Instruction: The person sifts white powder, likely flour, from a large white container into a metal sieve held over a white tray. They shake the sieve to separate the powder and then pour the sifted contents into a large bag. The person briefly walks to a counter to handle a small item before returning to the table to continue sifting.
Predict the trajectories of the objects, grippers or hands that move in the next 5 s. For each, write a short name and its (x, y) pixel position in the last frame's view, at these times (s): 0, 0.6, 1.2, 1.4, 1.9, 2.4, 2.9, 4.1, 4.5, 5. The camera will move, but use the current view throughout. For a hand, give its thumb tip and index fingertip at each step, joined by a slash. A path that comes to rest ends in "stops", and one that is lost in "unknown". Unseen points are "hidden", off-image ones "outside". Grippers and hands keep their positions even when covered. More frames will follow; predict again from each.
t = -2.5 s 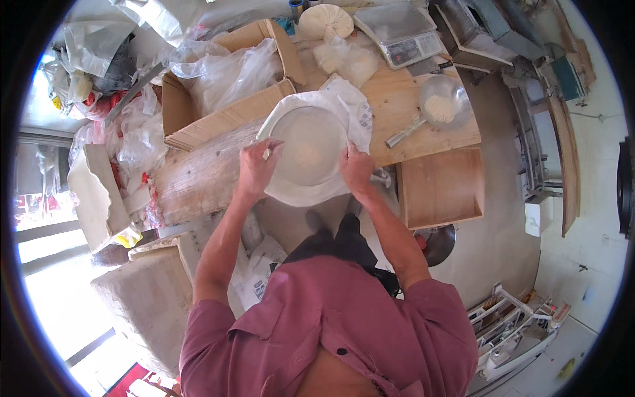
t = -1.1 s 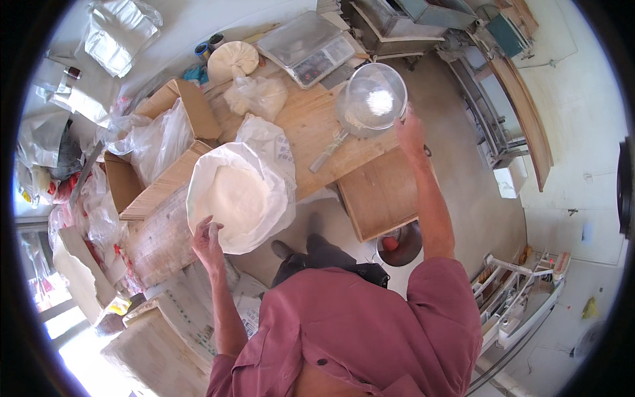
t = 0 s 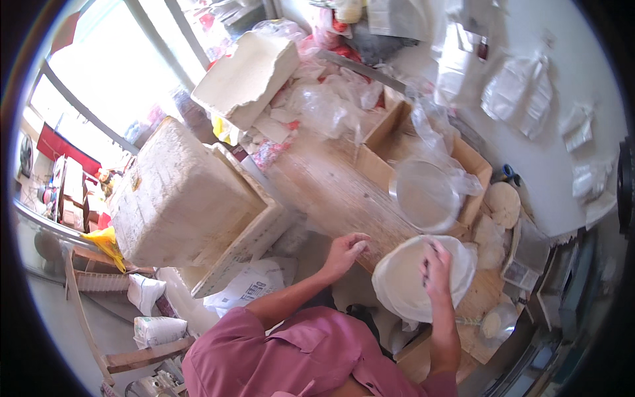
round metal sieve with handle: (425, 196) (222, 86) (222, 86) (222, 86) (222, 86) (222, 86) hidden hidden hidden hidden
cream cigarette carton: hidden hidden hidden hidden hidden hidden hidden hidden (168, 11) outside
left hand: (364, 244)/(368, 240) (303, 183)/(317, 180) (333, 266)/(345, 272) (258, 301)/(267, 310) (144, 287)/(148, 286) (116, 243)/(120, 241) (108, 175)/(111, 174) (129, 118)/(129, 119) (139, 112)/(140, 112) (146, 84)/(147, 85)
right hand: (429, 248)/(425, 244) (350, 176)/(361, 153) (344, 306)/(352, 290) (259, 313)/(261, 304) (147, 291)/(145, 285) (118, 236)/(120, 234) (102, 165)/(102, 167) (141, 57)/(142, 58) (165, 10)/(169, 12) outside

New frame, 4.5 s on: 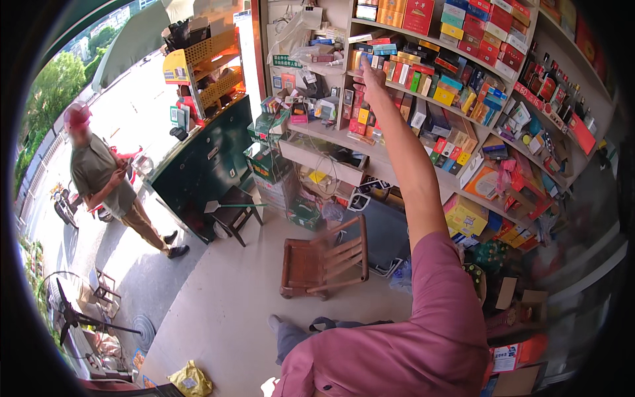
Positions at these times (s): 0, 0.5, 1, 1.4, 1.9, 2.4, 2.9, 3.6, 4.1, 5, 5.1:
cream cigarette carton: (369, 67) (379, 42) (380, 61) (311, 131) (259, 176) (220, 199) (184, 210) (158, 230) (156, 231) (380, 64) (382, 61)
left hand: (275, 373)/(277, 373) (207, 279)/(209, 281) (236, 202)/(238, 203) (297, 140)/(302, 134) (261, 192)/(260, 186) (227, 215)/(226, 209) (188, 219)/(190, 220) (157, 235)/(156, 230) (156, 236)/(154, 233) (265, 188)/(268, 184) (263, 192)/(266, 187)
right hand: (364, 57)/(361, 69) (374, 36)/(379, 48) (384, 76)/(383, 79) (326, 164)/(327, 159) (278, 152)/(278, 149) (225, 180)/(222, 174) (189, 190)/(189, 186) (161, 162)/(163, 164) (166, 178)/(171, 183) (378, 76)/(378, 81) (380, 73)/(381, 78)

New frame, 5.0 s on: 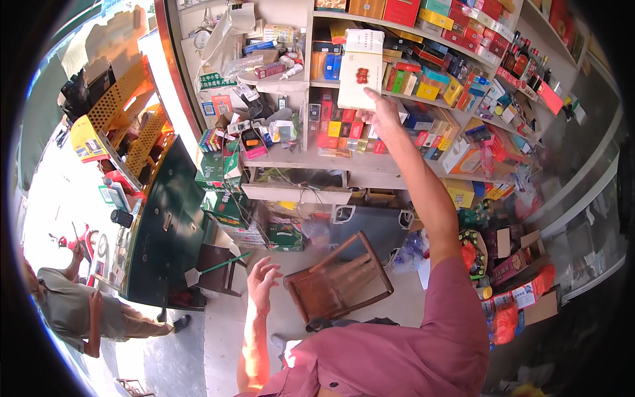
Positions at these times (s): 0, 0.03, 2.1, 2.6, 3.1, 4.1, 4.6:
left hand: (272, 272)/(268, 260) (270, 275)/(266, 264) (337, 366)/(336, 362) (423, 366)/(422, 363) (513, 361)/(511, 361) (553, 322)/(551, 322) (563, 308)/(561, 308)
right hand: (365, 89)/(362, 93) (366, 84)/(363, 88) outside outside outside (539, 368)/(538, 369) (554, 350)/(553, 352)

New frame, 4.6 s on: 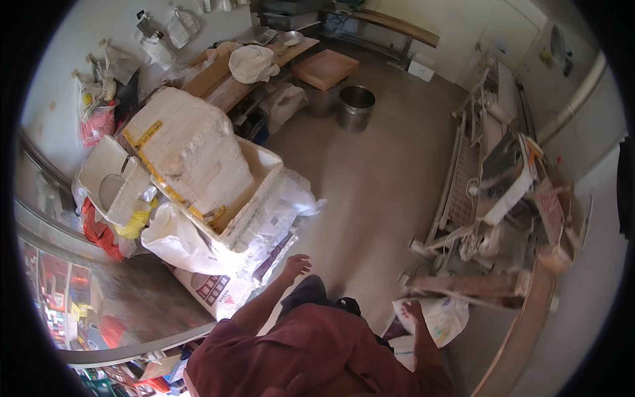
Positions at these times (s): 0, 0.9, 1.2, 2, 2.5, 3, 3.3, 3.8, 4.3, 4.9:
large metal ladle: (290, 39) (290, 39) (290, 39) (290, 39) (290, 39) (290, 39) (290, 39) (300, 47) (297, 40) (290, 28)
small plastic bag of flour lumps: hidden hidden hidden hidden (203, 68) (209, 60) (212, 36) (260, 29) (278, 38) (274, 48)
left hand: (316, 262)/(318, 258) (324, 126)/(323, 128) (292, 104)/(290, 105) (200, 59)/(197, 57) (201, 70)/(202, 67) (205, 60)/(203, 63) (207, 32)/(208, 35) (258, 26)/(260, 25) (272, 41)/(274, 40) (267, 48)/(265, 50)
right hand: (409, 305)/(410, 308) (422, 180)/(422, 183) (394, 121)/(395, 123) (255, 46)/(255, 47) (236, 60)/(239, 60) (234, 60)/(236, 60) (258, 46)/(261, 44) (294, 62)/(297, 64) (306, 48)/(307, 49) (314, 28)/(312, 30)

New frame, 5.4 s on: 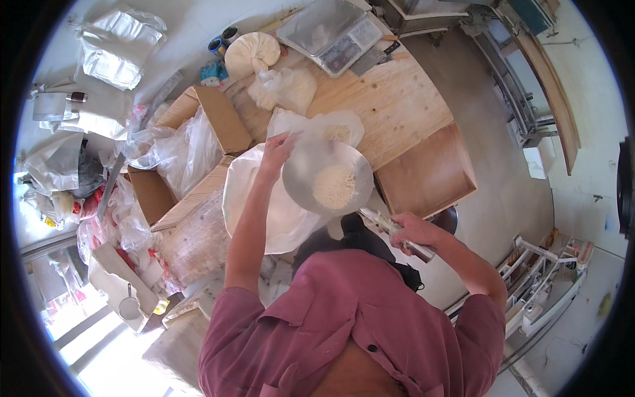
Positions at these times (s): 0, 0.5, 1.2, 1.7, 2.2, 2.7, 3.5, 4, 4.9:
large metal ladle: (328, 179) (342, 135) (335, 128) (399, 107) (430, 122) (421, 121) (278, 178) (271, 185) (271, 185)
white sack of flour: (273, 203) (273, 203) (273, 203) (273, 203) (273, 203) (273, 203) (285, 191) (289, 176) (288, 178)
small plastic bag of flour lumps: (332, 131) (315, 128) (312, 137) (337, 113) (385, 78) stops
left hand: (297, 134)/(304, 134) (311, 142)/(318, 138) (293, 136)/(292, 141) (308, 102)/(305, 99) (383, 37)/(384, 47) (325, 141)/(314, 123) (255, 217)/(261, 210) (262, 203)/(263, 193) (270, 212)/(255, 201)
right hand: (395, 243)/(385, 233) (356, 204)/(360, 194) (361, 210)/(373, 182) (401, 196)/(418, 171) (427, 200)/(441, 184) (437, 200)/(447, 179) (340, 233)/(336, 206) (308, 240)/(308, 232) (309, 228)/(312, 225)

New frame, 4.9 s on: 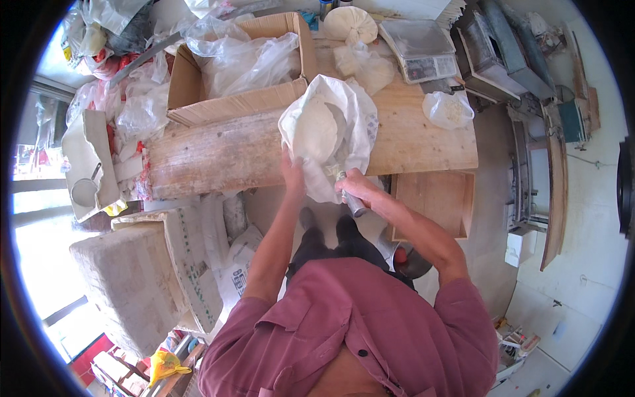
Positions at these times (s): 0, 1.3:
white sack of flour: (329, 139) (318, 148)
left hand: (300, 158)/(288, 142) (269, 154)/(266, 145)
right hand: (336, 187)/(339, 187) (350, 216)/(353, 212)

